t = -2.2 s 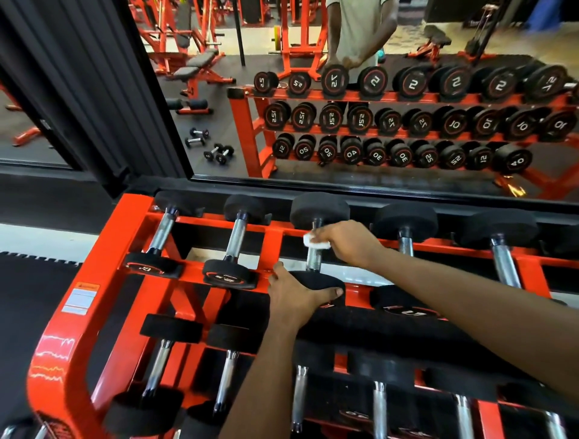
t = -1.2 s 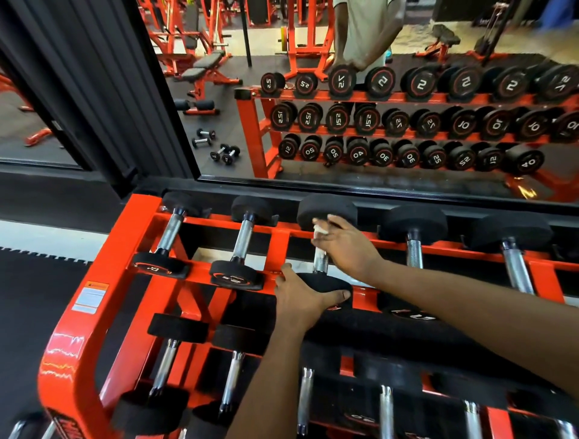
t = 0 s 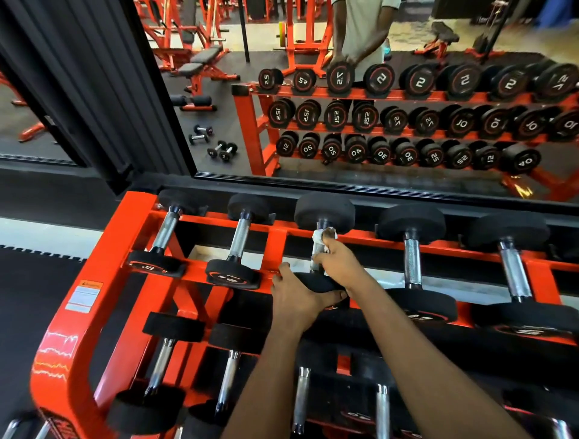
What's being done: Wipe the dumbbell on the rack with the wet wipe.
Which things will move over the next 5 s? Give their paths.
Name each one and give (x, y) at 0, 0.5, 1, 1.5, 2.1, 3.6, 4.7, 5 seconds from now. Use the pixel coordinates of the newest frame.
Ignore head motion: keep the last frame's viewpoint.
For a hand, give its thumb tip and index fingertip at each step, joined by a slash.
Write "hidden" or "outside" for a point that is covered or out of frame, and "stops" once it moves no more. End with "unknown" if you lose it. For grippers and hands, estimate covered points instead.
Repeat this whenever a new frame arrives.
white wet wipe: (319, 237) (321, 231) (321, 234) (312, 239) (331, 249) (330, 263) (442, 271) (431, 276)
left hand: (348, 296)/(287, 264) (348, 295)/(288, 265) (347, 294)/(290, 263) (346, 294)/(289, 263) (345, 293)/(290, 262) (342, 291)/(284, 264) (469, 318)/(389, 284) (474, 319)/(399, 287)
right hand: (315, 256)/(315, 237) (309, 236)/(313, 237) (315, 240)/(314, 238) (323, 240)/(311, 239) (331, 249)/(328, 259) (336, 253)/(324, 260) (437, 264)/(443, 264) (427, 276)/(430, 281)

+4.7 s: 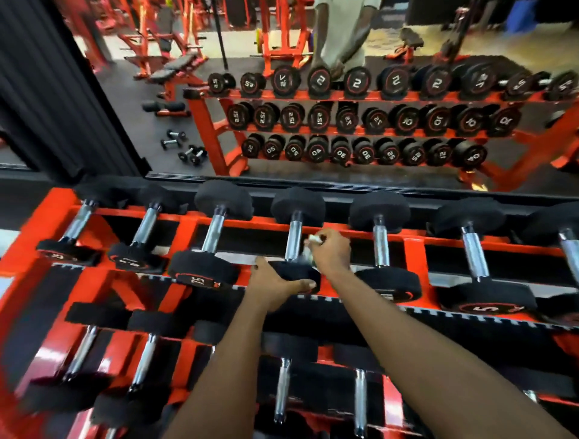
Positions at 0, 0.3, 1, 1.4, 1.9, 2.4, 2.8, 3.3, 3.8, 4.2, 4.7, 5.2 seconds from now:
white wet wipe: (310, 246) (302, 251) (300, 253) (302, 256) (279, 254) (280, 249) (279, 248) (282, 240) (281, 239) (281, 238) (281, 237) (285, 224)
right hand: (304, 240)/(313, 241) (300, 252)/(300, 255) (303, 254)/(301, 251) (307, 256)/(305, 249) (307, 262)/(286, 268) (289, 254)/(286, 263) (290, 252)/(290, 257) (293, 241)/(284, 245) (288, 236)/(285, 241) (291, 239)/(279, 242) (285, 248)/(280, 248) (285, 231)/(278, 232)

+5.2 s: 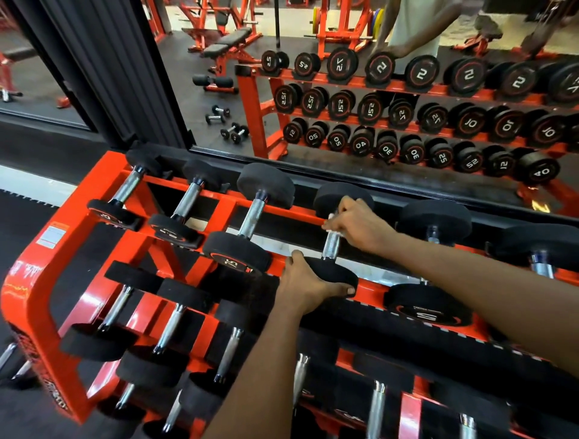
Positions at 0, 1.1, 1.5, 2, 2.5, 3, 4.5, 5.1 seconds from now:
white wet wipe: (330, 220) (331, 227) (341, 217) (346, 217) (339, 235) (329, 229) (345, 244) (341, 255)
right hand: (330, 227)/(322, 226) (337, 225)/(327, 220) (339, 214)/(339, 221) (349, 219)/(349, 219) (335, 232)/(341, 237) (342, 231)/(333, 229) (347, 250)/(335, 249) (342, 257)/(337, 261)

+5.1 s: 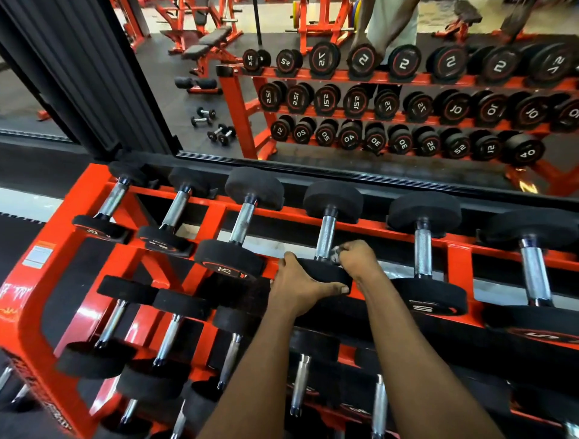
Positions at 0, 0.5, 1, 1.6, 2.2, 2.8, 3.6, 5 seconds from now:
white wet wipe: (336, 254) (378, 260) (482, 289) hidden hidden (431, 253) (431, 235) (437, 235)
left hand: (350, 289)/(301, 264) (345, 284)/(295, 251) (460, 314)/(402, 278) (495, 309)/(410, 279) (488, 309)/(414, 280) (484, 308)/(414, 282) stops
right hand: (336, 256)/(331, 261) (394, 264)/(384, 256) (480, 302)/(494, 284) (441, 272)/(416, 276) (449, 270)/(416, 274) (452, 260)/(420, 261) (453, 231)/(419, 228) (434, 238)/(426, 240)

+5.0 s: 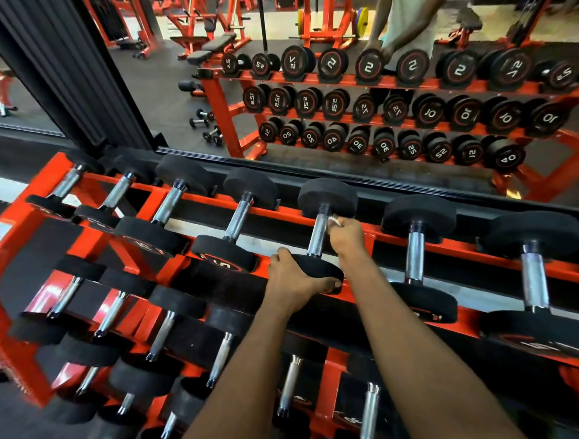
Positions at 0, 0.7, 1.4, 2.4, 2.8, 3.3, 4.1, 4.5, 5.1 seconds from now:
white wet wipe: (333, 221) (333, 217) (324, 252) (312, 232) (334, 236) (324, 234) (310, 231) (331, 249) (378, 291)
left hand: (340, 284)/(297, 259) (339, 285)/(298, 260) (340, 286)/(297, 259) (341, 285)/(298, 260) (340, 285)/(298, 258) (341, 284)/(286, 249) (340, 281)/(282, 246) (340, 282)/(283, 247) (331, 271)/(318, 253)
right hand: (330, 223)/(324, 225) (329, 222)/(323, 224) (321, 256)/(322, 259) (325, 232)/(321, 228) (332, 242)/(329, 247) (313, 221)/(317, 230) (319, 223)/(311, 230) (324, 246)/(305, 247) (397, 297)/(383, 283)

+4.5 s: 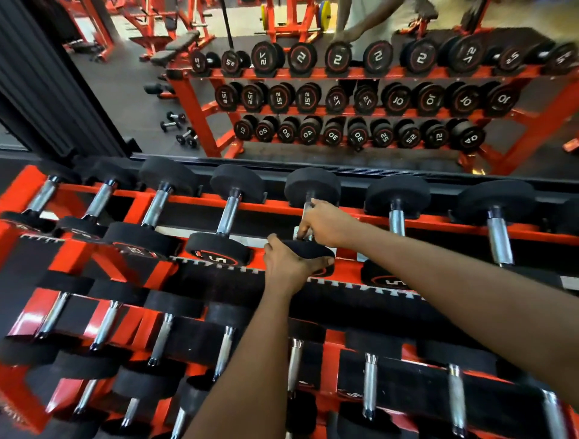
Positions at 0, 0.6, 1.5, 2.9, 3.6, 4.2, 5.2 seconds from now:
white wet wipe: (322, 231) (369, 262) (486, 290) (412, 251) (415, 243) hidden (394, 232)
left hand: (333, 260)/(276, 235) (324, 250)/(310, 235) (439, 268)/(450, 279) (449, 279)/(379, 256) (451, 279)/(374, 255) (446, 279)/(378, 257) (447, 280)/(370, 255)
right hand: (315, 229)/(297, 232) (386, 265)/(373, 254) (500, 282)/(502, 292) (415, 257)/(416, 262) (429, 239)/(420, 243) (399, 249)/(387, 259) (407, 223)/(389, 227)

